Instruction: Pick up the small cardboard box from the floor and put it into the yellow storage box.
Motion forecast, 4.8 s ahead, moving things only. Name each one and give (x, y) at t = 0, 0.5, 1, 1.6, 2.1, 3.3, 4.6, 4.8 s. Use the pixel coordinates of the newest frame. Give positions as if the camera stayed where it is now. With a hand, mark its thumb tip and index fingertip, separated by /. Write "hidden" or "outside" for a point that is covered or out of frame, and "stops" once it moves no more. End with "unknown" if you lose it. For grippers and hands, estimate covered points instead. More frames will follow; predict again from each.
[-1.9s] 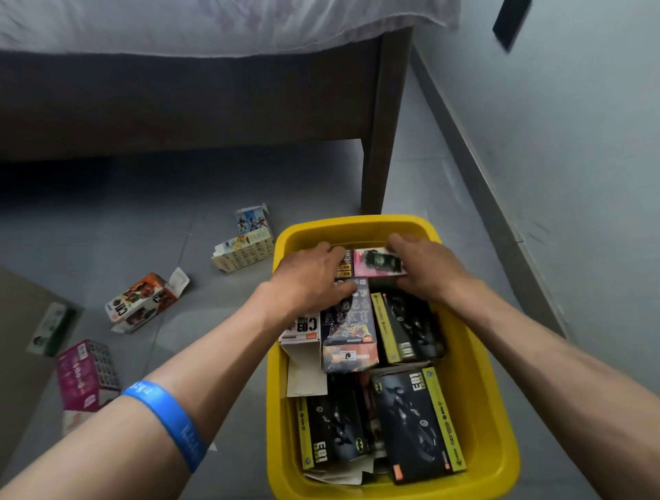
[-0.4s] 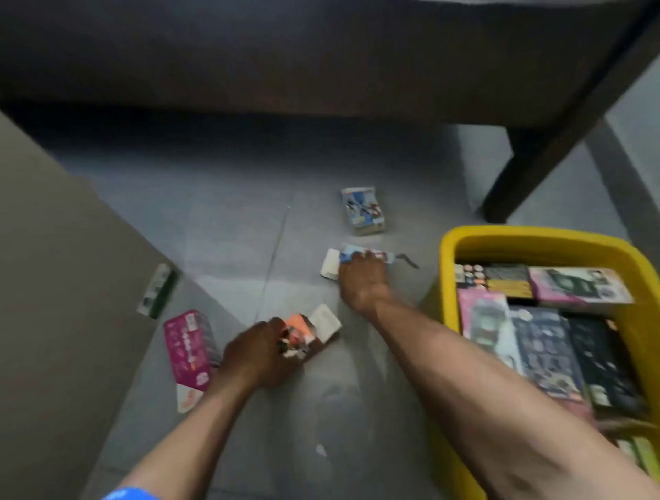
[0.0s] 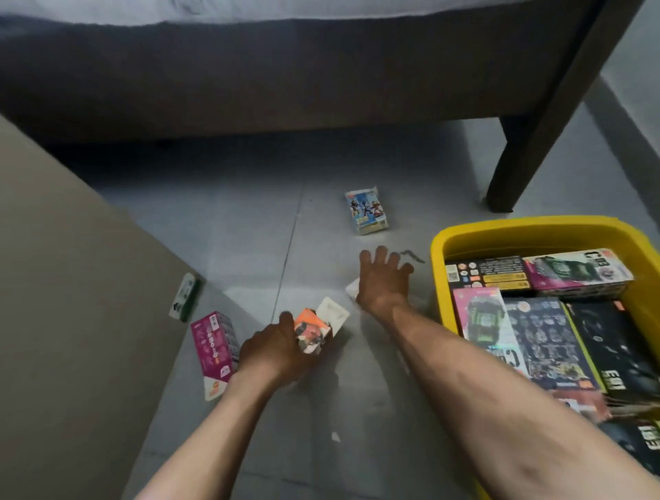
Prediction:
orange and white toy car box: (311, 329) (311, 311) (628, 351) (593, 429) (603, 469) stops
light blue action figure box: (369, 282) (359, 290) outside (636, 326) outside stops
blue action figure box: (366, 210) (366, 210) (366, 210) (366, 210) (366, 210) (358, 235) outside outside
magenta cardboard box: (216, 350) (216, 350) (216, 350) (216, 350) (216, 350) (318, 297) (614, 395) (612, 379)
left hand: (322, 347)/(292, 331) (325, 314)/(304, 302) outside/(560, 288) (607, 462)/(610, 365) (376, 288)/(379, 290) (332, 333)/(316, 278) (604, 429)/(597, 333) (591, 413)/(623, 333)
right hand: (362, 289)/(367, 263) (336, 269)/(345, 246) (659, 309)/(656, 294) (588, 280)/(577, 264) (422, 260)/(421, 250) (348, 255)/(363, 239) outside outside

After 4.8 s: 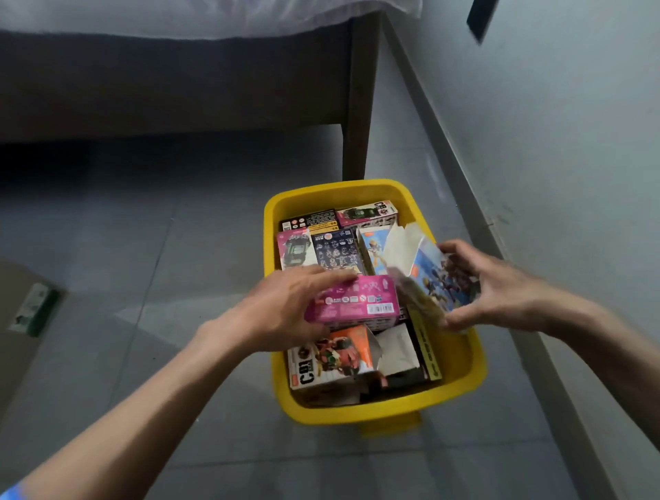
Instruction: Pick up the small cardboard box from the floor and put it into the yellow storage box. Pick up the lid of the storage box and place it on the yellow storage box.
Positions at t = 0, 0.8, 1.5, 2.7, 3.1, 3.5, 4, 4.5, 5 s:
blue action figure box: (435, 278) (434, 283) (412, 313) (439, 338) stops
magenta cardboard box: (353, 303) (343, 322) (343, 322) (343, 322) (343, 322) (343, 322) (343, 322) (343, 322) hidden
white ribbed lid with yellow handle: hidden hidden hidden hidden outside outside outside (168, 4) (336, 179)
left hand: (337, 329)/(356, 270) (418, 296)/(412, 246) (382, 276)/(399, 245) (303, 249)/(304, 239) (214, 24)/outside (156, 30)/outside (140, 14)/outside (57, 49)/(121, 43) (222, 171)/(267, 162)
right hand: (441, 330)/(427, 249) (404, 321)/(424, 241) (431, 249)/(415, 242) (416, 245)/(418, 252) (265, 20)/(270, 22) outside outside (195, 131)/(200, 94) (260, 339)/(292, 323)

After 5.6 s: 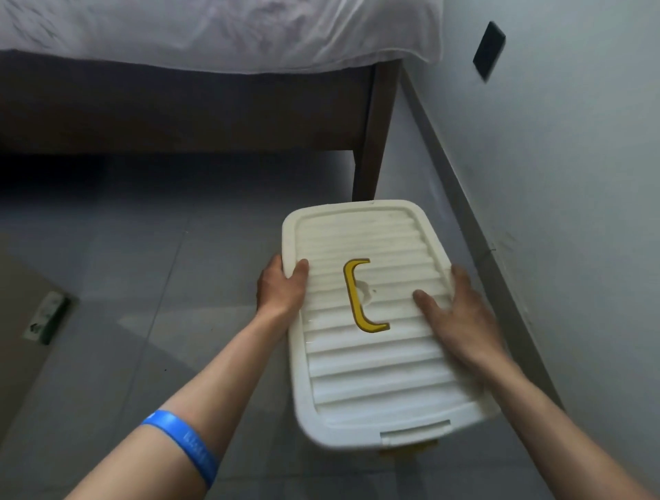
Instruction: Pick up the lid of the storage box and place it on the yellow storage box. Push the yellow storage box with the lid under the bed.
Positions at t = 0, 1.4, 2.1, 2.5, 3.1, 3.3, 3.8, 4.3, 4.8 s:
white ribbed lid with yellow handle: (376, 304) (309, 270) (315, 265) (313, 266) (335, 264) (337, 263) (344, 265) (337, 264) (331, 260)
yellow plastic storage box: (390, 356) (332, 280) (327, 297) stops
left hand: (300, 261)/(298, 263) (371, 298)/(348, 249) (378, 298)/(354, 249) (377, 295)/(356, 252) (269, 259)/(261, 241) (266, 259)/(259, 240) (198, 258)/(214, 257) (223, 249)/(221, 247) (213, 257)/(207, 251)
right hand: (416, 292)/(447, 267) (413, 254)/(416, 271) (433, 264)/(424, 279) (413, 269)/(424, 278) (427, 251)/(439, 256) (326, 222)/(334, 188) (240, 266)/(239, 237) (236, 268)/(237, 240) (247, 273)/(243, 239)

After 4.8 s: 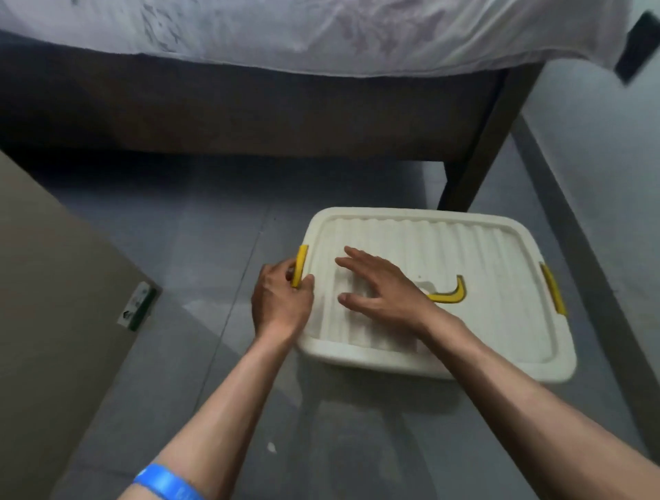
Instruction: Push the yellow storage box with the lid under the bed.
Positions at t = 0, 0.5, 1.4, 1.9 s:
white ribbed lid with yellow handle: (428, 289) (400, 292) (366, 211) (354, 174)
yellow plastic storage box: (418, 340) (395, 370) (365, 279) (353, 215)
left hand: (308, 274)/(301, 266) (283, 299)/(289, 330) (312, 301)/(301, 247) (304, 230)/(297, 182)
right hand: (347, 299)/(342, 259) (489, 337)/(527, 316) (432, 257)/(438, 260) (401, 228)/(404, 186)

